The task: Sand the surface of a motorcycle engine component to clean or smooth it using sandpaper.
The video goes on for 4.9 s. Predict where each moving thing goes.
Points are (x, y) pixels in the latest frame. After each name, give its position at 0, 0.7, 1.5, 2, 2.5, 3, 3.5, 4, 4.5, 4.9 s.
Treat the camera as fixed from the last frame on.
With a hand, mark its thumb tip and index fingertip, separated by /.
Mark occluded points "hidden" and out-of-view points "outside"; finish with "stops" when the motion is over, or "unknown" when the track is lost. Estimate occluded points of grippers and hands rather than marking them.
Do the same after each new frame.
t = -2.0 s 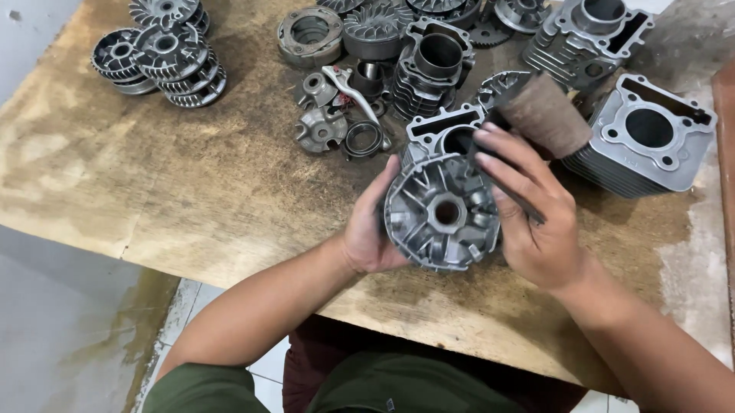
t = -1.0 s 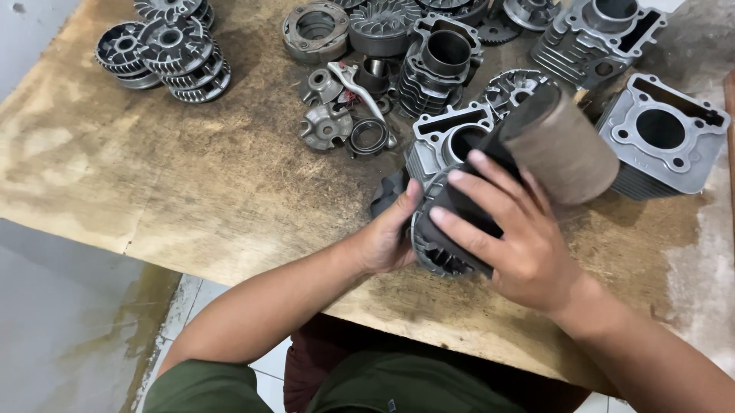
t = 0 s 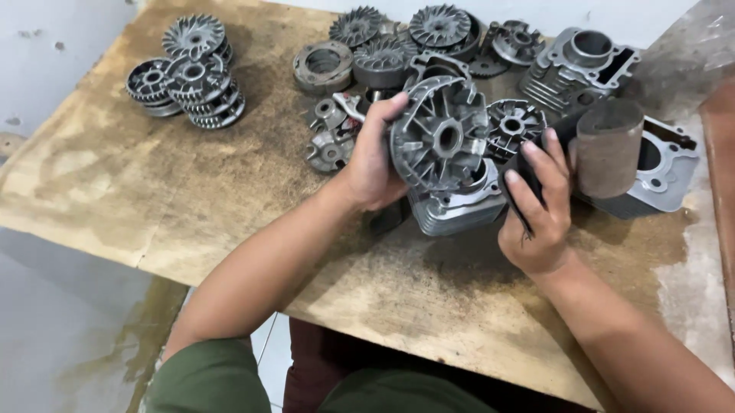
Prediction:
round finned metal variator pulley: (440, 135) (439, 145) (464, 164) (460, 171) (452, 168) (447, 156) (449, 159) (448, 161) stops
roll of brown and black sandpaper: (583, 158) (575, 183) (553, 195) (586, 171) (585, 171) (588, 176) (556, 177) (597, 183) (620, 183) (625, 181)
left hand: (394, 92)/(449, 99) (459, 194)/(454, 101) (474, 209)/(479, 131) (461, 228)/(480, 143) (454, 220)/(467, 139) (461, 204)/(460, 127) (463, 211)/(463, 130) (461, 211)/(462, 130) (457, 210)/(465, 143) (452, 208)/(465, 142)
right hand: (513, 185)/(500, 173) (482, 237)/(471, 223) (473, 239)/(448, 234) (494, 226)/(488, 207) (509, 200)/(486, 191) (504, 196)/(483, 168) (494, 200)/(482, 168) (492, 213)/(484, 176) (484, 204)/(482, 183) (488, 208)/(482, 183)

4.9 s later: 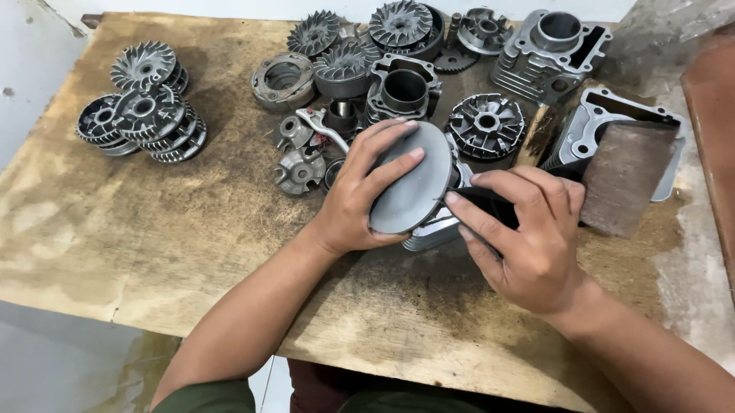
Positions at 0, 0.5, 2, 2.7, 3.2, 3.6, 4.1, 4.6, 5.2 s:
round finned metal variator pulley: (411, 179) (393, 178) (399, 160) (410, 160) (395, 152) (416, 162) (402, 156) (394, 149) (404, 167)
roll of brown and black sandpaper: (597, 181) (607, 189) (608, 211) (605, 215) (605, 215) (597, 216) (589, 209) (573, 191) (569, 177)
left hand: (425, 221)/(425, 155) (417, 233)/(402, 151) (415, 211)/(402, 127) (419, 207)/(409, 123) (420, 193)/(389, 114) (431, 202)/(407, 123) (420, 193)/(391, 116) (325, 135)/(389, 112) (343, 154)/(403, 137)
right hand: (458, 222)/(449, 196) (464, 222)/(455, 197) (452, 229)/(443, 201) (447, 225)/(440, 201) (447, 223)/(443, 200) (438, 228)/(431, 206) (440, 228)/(435, 205) (446, 208)/(436, 196) (458, 222)/(440, 219)

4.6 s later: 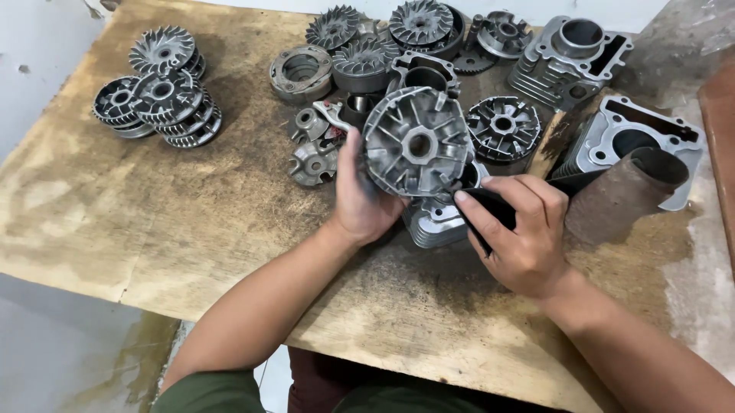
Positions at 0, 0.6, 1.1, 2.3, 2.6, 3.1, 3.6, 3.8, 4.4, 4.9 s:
round finned metal variator pulley: (418, 143) (428, 162) (433, 184) (446, 171) (447, 170) (448, 173) (450, 171) (451, 166) (452, 162) (446, 156)
roll of brown and black sandpaper: (597, 195) (595, 180) (586, 194) (610, 203) (599, 185) (581, 167) (587, 167) (619, 162) (583, 181) (607, 198)
left hand: (351, 124)/(415, 106) (368, 145)/(428, 132) (410, 188)/(473, 142) (441, 231)/(460, 119) (436, 229)/(465, 127) (434, 231)/(470, 134) (438, 232)/(468, 133) (444, 222)/(462, 125) (459, 217)/(454, 115) (464, 211)/(445, 113)
right hand: (465, 205)/(458, 193) (478, 220)/(460, 216) (480, 239)/(460, 239) (467, 201)/(459, 203) (468, 212)/(456, 209) (479, 220)/(466, 213) (474, 227)/(459, 224) (494, 209)/(479, 201) (477, 208)/(470, 188) (480, 202)/(474, 182)

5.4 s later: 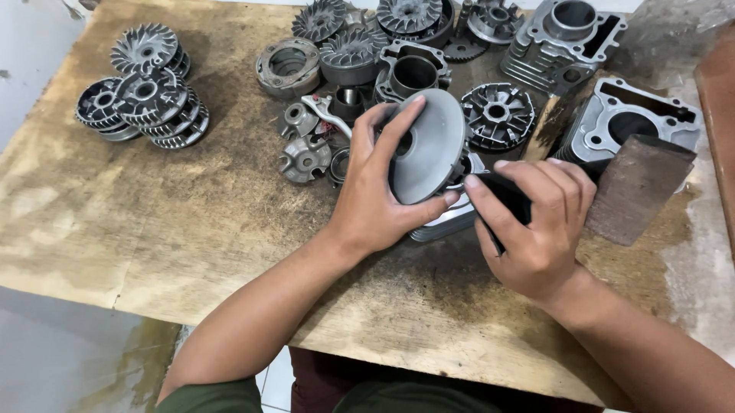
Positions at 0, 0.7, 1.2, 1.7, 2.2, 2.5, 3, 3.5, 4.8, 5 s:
round finned metal variator pulley: (426, 147) (439, 156) (430, 148) (425, 143) (434, 149) (427, 143) (433, 146) stops
roll of brown and black sandpaper: (609, 190) (588, 199) (605, 212) (614, 213) (605, 220) (607, 221) (599, 218) (591, 218) (581, 229) (576, 229)
left hand: (452, 202)/(421, 104) (450, 219)/(440, 110) (440, 208)/(427, 106) (437, 202)/(420, 103) (441, 205)/(426, 106) (439, 197)/(419, 103) (447, 202)/(420, 107) (441, 193)/(422, 105) (437, 186)/(420, 107) (435, 187)/(420, 110)
right hand: (475, 190)/(467, 178) (476, 203)/(472, 167) (475, 209)/(469, 177) (476, 209)/(467, 182) (471, 220)/(460, 191) (468, 223)/(460, 189) (467, 224)/(455, 192) (472, 219)/(460, 188) (466, 215)/(460, 183) (465, 217)/(462, 182)

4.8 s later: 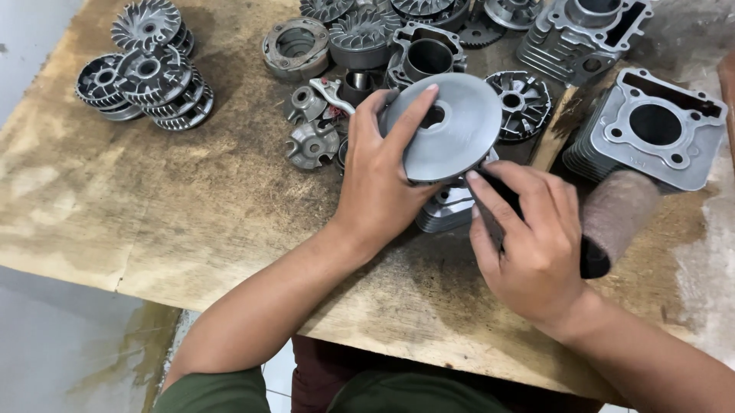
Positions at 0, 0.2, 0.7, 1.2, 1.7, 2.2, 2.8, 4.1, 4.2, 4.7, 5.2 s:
round finned metal variator pulley: (443, 127) (445, 130) (446, 131) (441, 124) (475, 155) (479, 171) (448, 145) (435, 137) (430, 133) (440, 136) (439, 136)
roll of brown and black sandpaper: (599, 223) (595, 222) (593, 227) (589, 235) (618, 175) (592, 175) (615, 211) (651, 244) (652, 246) (630, 241) (632, 255)
left hand: (447, 175)/(434, 91) (444, 176)/(433, 94) (439, 174)/(434, 93) (439, 164)/(425, 87) (452, 195)/(454, 115) (451, 188)/(453, 150) (441, 181)/(426, 151) (432, 169)/(436, 144) (431, 167)/(432, 137) (435, 167)/(445, 147) (434, 172)/(437, 145)
right hand: (477, 206)/(473, 172) (477, 207)/(475, 171) (472, 216)/(467, 182) (470, 216)/(465, 181) (502, 183)/(528, 181) (534, 170)/(576, 150) (500, 197)/(499, 167) (489, 216)/(480, 174) (489, 218)/(482, 175) (485, 223)/(475, 180) (484, 228)/(477, 188)

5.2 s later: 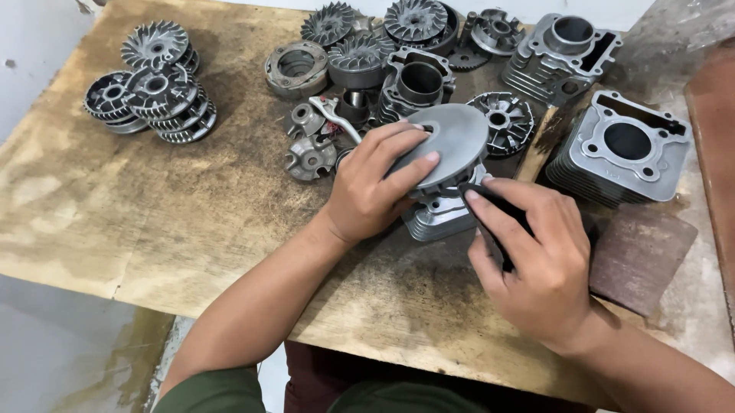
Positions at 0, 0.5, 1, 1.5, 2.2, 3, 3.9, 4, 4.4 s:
round finned metal variator pulley: (438, 147) (436, 150) (433, 148) (439, 154) (438, 154) (436, 154) (427, 157) (432, 159) (437, 159)
roll of brown and black sandpaper: (614, 252) (613, 245) (609, 246) (610, 250) (605, 254) (598, 250) (581, 230) (579, 224) (572, 220)
left hand: (433, 181)/(436, 154) (435, 181)/(448, 162) (437, 179)/(444, 152) (442, 184)/(452, 154) (438, 178)/(444, 158) (442, 184)/(451, 155) (430, 181)/(417, 146) (434, 184)/(423, 148) (435, 199)/(440, 155)
right hand: (479, 232)/(473, 193) (484, 225)/(477, 183) (480, 228)/(470, 185) (479, 226)/(472, 185) (476, 228)/(469, 187) (475, 226)/(469, 187) (469, 220)/(464, 191) (466, 218)/(463, 195) (459, 219)/(449, 212)

